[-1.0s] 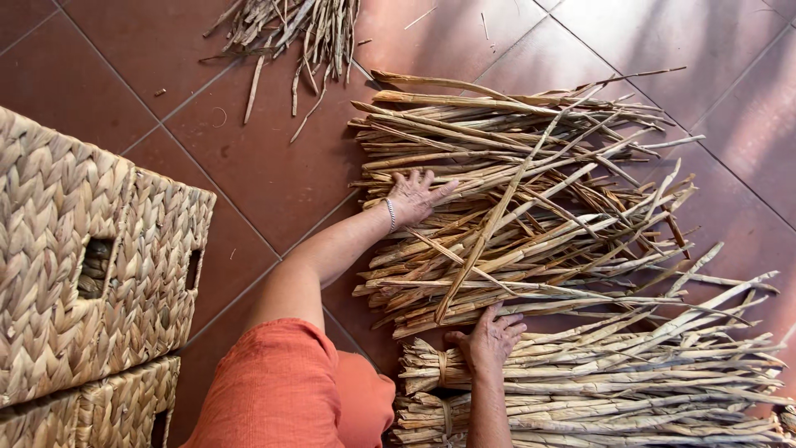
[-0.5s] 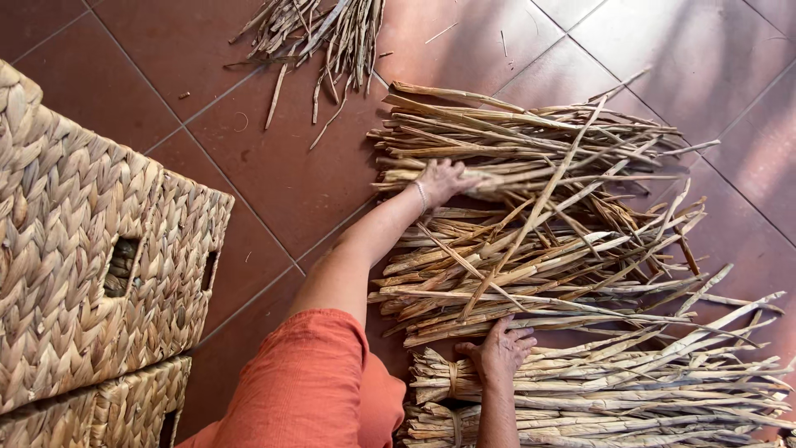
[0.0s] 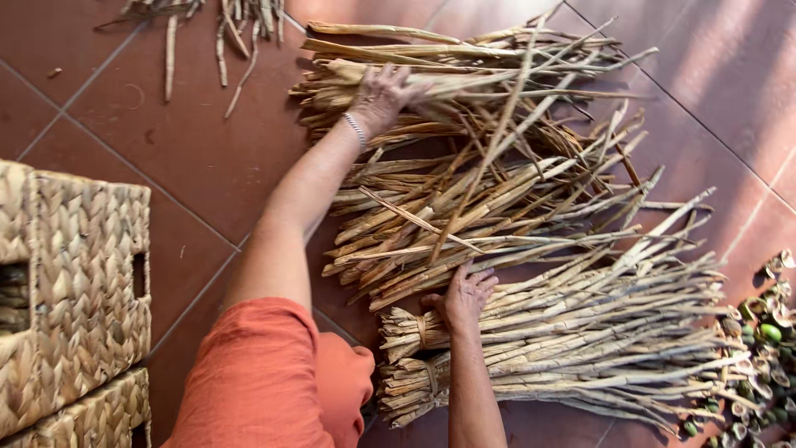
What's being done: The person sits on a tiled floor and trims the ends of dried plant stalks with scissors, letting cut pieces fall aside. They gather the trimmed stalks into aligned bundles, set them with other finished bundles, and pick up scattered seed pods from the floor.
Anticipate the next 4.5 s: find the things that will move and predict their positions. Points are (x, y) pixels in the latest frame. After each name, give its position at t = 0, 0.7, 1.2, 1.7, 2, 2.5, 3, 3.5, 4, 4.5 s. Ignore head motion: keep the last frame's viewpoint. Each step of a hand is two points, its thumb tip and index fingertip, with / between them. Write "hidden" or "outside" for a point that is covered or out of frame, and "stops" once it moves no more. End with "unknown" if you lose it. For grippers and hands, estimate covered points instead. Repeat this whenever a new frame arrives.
pile of loose dried stalks: (460, 162) (440, 162) (432, 164) (421, 168) (406, 144) (357, 142) stops
tied bundle of pale stalks: (535, 305) (535, 305) (535, 305) (535, 305) (535, 305) (521, 349) (482, 269) (468, 297) stops
tied bundle of pale stalks: (547, 363) (547, 363) (547, 363) (547, 363) (575, 395) (558, 394) (518, 338) (536, 321) (500, 310) (500, 310)
left hand: (403, 100)/(433, 89) (521, 244)/(559, 204) (478, 214)/(466, 142) (445, 293)/(478, 241) (446, 229)/(482, 202) (450, 389)/(457, 337) (405, 299)/(420, 251) (455, 387)/(502, 345) unknown
right hand: (423, 301)/(476, 258) (422, 295)/(470, 253) (417, 298)/(470, 246) (444, 310)/(478, 288) (487, 351)/(506, 343) (468, 402)/(496, 415) (448, 355)/(474, 352) outside outside outside

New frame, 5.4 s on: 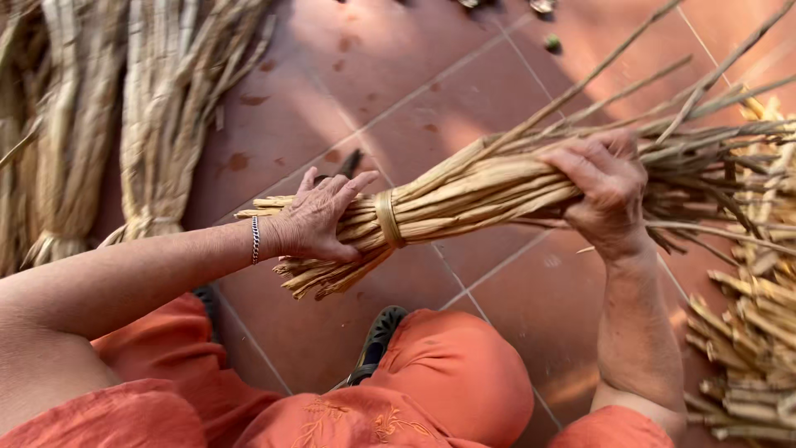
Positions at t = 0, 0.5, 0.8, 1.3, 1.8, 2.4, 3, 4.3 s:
pile of loose dried stalks: (15, 137) (15, 137) (15, 137) (15, 137) (15, 137) (15, 137) outside outside
tied bundle of pale stalks: (77, 124) (77, 124) (77, 124) (73, 153) (38, 134) (23, 133) (17, 140) (17, 140)
banded bundle of golden stalks: (498, 187) (259, 121) (244, 117) (245, 106) (187, 104) (148, 116) (176, 131) (194, 124)
dark metal scissors: (346, 168) (346, 168) (346, 168) (346, 168) (346, 168) (346, 168) (346, 168) (333, 184)
left hand: (352, 257)/(372, 177) (248, 221)/(215, 178) (253, 219)/(219, 185) (119, 218)/(19, 169) (44, 221)/outside (34, 222)/outside outside (187, 200)/(165, 154)
right hand: (540, 186)/(551, 155) (351, 88)/(330, 39) (320, 199)/(315, 172) (211, 229)/(260, 165) (169, 232)/(197, 165) (106, 232)/(152, 181) (205, 259)/(203, 208) (298, 190)/(316, 179)

